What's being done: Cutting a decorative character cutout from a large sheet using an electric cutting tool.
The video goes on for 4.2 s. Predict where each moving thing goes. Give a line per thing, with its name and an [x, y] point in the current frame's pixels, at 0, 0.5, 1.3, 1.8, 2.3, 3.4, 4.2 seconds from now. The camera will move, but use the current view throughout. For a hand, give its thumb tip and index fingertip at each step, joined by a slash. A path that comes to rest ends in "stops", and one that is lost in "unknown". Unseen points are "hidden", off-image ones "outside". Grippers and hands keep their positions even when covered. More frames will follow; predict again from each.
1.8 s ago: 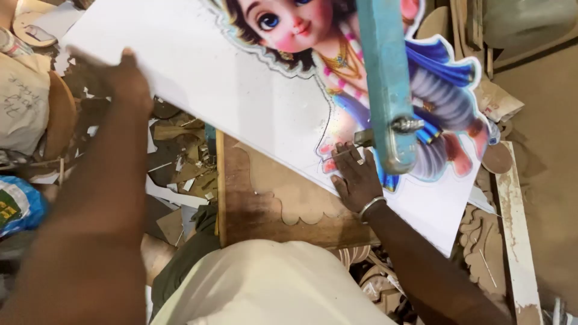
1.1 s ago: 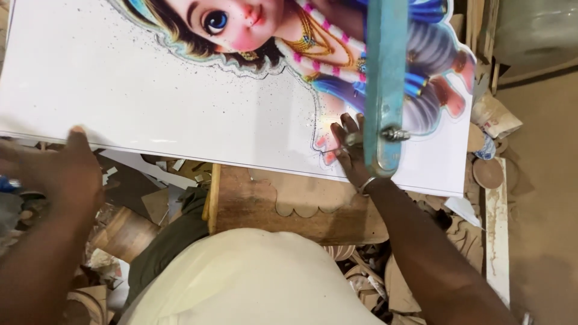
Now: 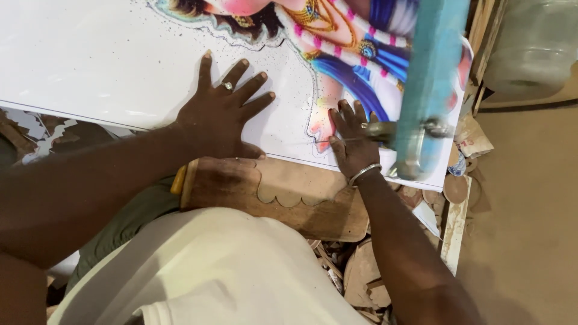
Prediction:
printed Krishna character sheet: [316, 59] [324, 55] [362, 69] [375, 76] [375, 80] [376, 93] [388, 109]
left hand: [260, 155]/[270, 94] [264, 136]/[268, 91] [285, 92]/[282, 55] [299, 92]/[300, 52] [299, 87]/[296, 57] [272, 47]/[242, 2] [302, 44]/[287, 5]
right hand: [329, 139]/[332, 110] [329, 136]/[333, 112] [340, 145]/[348, 121] [342, 147]/[353, 126] [344, 144]/[352, 125] [340, 155]/[354, 134] [340, 158]/[349, 158]

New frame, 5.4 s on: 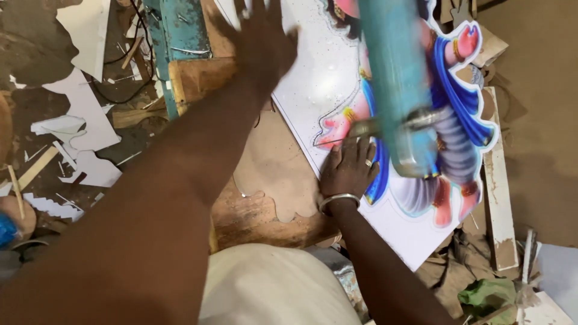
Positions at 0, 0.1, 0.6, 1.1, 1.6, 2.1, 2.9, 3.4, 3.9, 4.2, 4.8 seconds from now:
printed Krishna character sheet: [397, 99] [401, 100] [409, 114] [402, 124] [404, 125] [408, 124] [404, 107] [402, 82] [404, 73] [406, 73] [409, 67]
left hand: [294, 28]/outside [307, 63]/[292, 28] [320, 70]/[308, 32] [330, 68]/[322, 31] [332, 69]/[323, 32] [333, 65]/[326, 27] [333, 120]/[342, 73] [335, 111]/[337, 65] [337, 108]/[337, 61] [338, 106]/[337, 57] [338, 101]/[336, 53]
right hand: [336, 150]/[351, 138] [334, 150]/[350, 141] [335, 176]/[347, 151] [330, 173]/[344, 149] [329, 170]/[344, 148] [328, 167]/[344, 145] [333, 164]/[346, 137] [342, 154]/[382, 130] [346, 148]/[360, 125] [345, 145]/[356, 128] [345, 141]/[356, 116]

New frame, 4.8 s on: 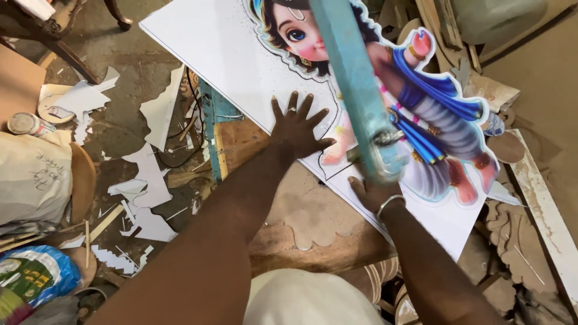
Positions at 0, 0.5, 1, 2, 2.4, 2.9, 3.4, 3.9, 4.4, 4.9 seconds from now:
printed Krishna character sheet: [388, 110] [390, 111] [395, 115] [397, 112] [395, 105] [397, 108] [399, 105] [393, 110] [405, 125] [412, 137]
large white sheet offcut: [230, 59] [228, 56] [223, 58] [178, 83] [135, 196] [105, 175] [142, 134] stops
left hand: [333, 144]/[325, 109] [334, 141]/[325, 108] [303, 144]/[299, 109] [204, 127]/[183, 128] [147, 221]/[147, 234] [127, 212]/[118, 209] [183, 171]/[168, 158] [306, 225]/[305, 204] [339, 236]/[347, 198] [341, 242]/[345, 203]
right hand: [351, 181]/[358, 160] [350, 178]/[368, 151] [352, 181]/[359, 165] [354, 174]/[358, 148] [351, 170]/[360, 157] [353, 172]/[359, 148] [351, 164]/[353, 139] [345, 163]/[357, 150] [351, 179]/[355, 153] [352, 186]/[357, 162]

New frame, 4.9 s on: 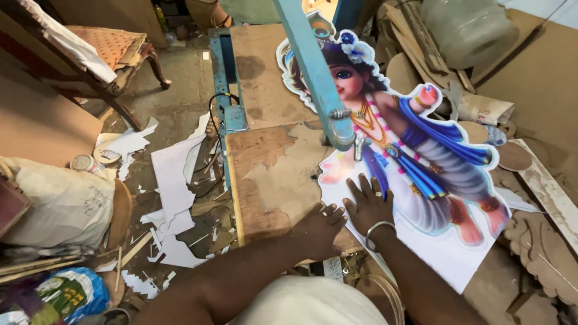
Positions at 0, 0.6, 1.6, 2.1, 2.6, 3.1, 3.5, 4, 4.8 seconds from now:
printed Krishna character sheet: [392, 151] [393, 156] [411, 184] [420, 201] [426, 227] [415, 224] [425, 221] [432, 223] [431, 221]
left hand: [340, 255]/[341, 218] [341, 254]/[339, 217] [340, 241]/[331, 213] [335, 236]/[327, 209] [329, 237]/[322, 212] [335, 235]/[326, 211] [338, 235]/[330, 211] [339, 233]/[331, 211] [336, 228]/[333, 212]
right hand: [347, 203]/[350, 181] [454, 226]/[488, 222] [477, 299]/[464, 301] outside outside unknown

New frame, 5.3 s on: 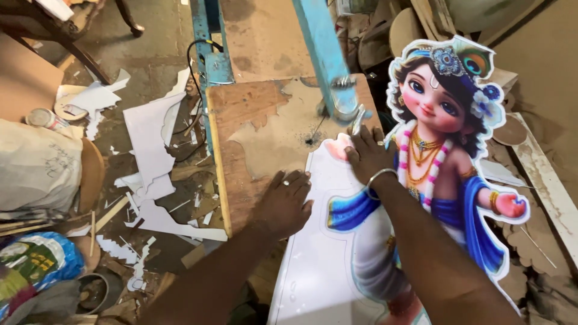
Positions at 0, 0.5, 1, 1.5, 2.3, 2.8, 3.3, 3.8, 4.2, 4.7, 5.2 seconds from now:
printed Krishna character sheet: [415, 190] [411, 189] [416, 186] [414, 195] [411, 197] [410, 199] [405, 201] [403, 202] [403, 197] [402, 199] [400, 204]
left hand: [311, 203]/[308, 185] [323, 186]/[307, 156] [324, 186]/[309, 157] [327, 184]/[311, 154] [324, 177]/[309, 149] [323, 179]/[310, 150] [324, 177]/[312, 149] [321, 176]/[311, 147] stops
right hand: [349, 152]/[353, 134] [342, 150]/[344, 130] [369, 159]/[372, 139] [500, 241]/[493, 242] [494, 236]/[488, 248] [493, 239]/[486, 249] [464, 215]/[488, 209] [345, 152]/[339, 132] stops

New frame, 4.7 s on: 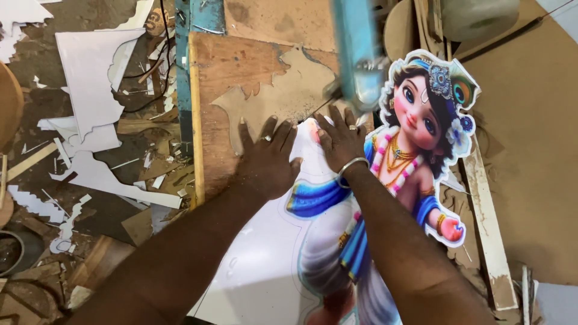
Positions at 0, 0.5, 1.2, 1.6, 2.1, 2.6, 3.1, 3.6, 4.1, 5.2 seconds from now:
printed Krishna character sheet: [374, 194] [371, 199] [371, 205] [363, 205] [341, 206] [330, 211] [327, 215] [321, 218] [319, 218] [311, 218]
left hand: [299, 161]/[291, 128] [298, 158]/[293, 125] [300, 154]/[296, 124] [297, 147]/[295, 117] [283, 141]/[286, 113] [275, 137]/[283, 112] [273, 132]/[283, 110] [273, 127]/[284, 104] [276, 119]/[286, 97] [281, 105]/[293, 87]
right hand: [321, 134]/[318, 115] [323, 134]/[321, 116] [334, 135]/[330, 114] [331, 130]/[332, 107] [323, 133]/[325, 109] [322, 137]/[325, 112] [319, 135]/[327, 115] [320, 133]/[328, 116] [321, 133]/[330, 117] [324, 135]/[335, 119]

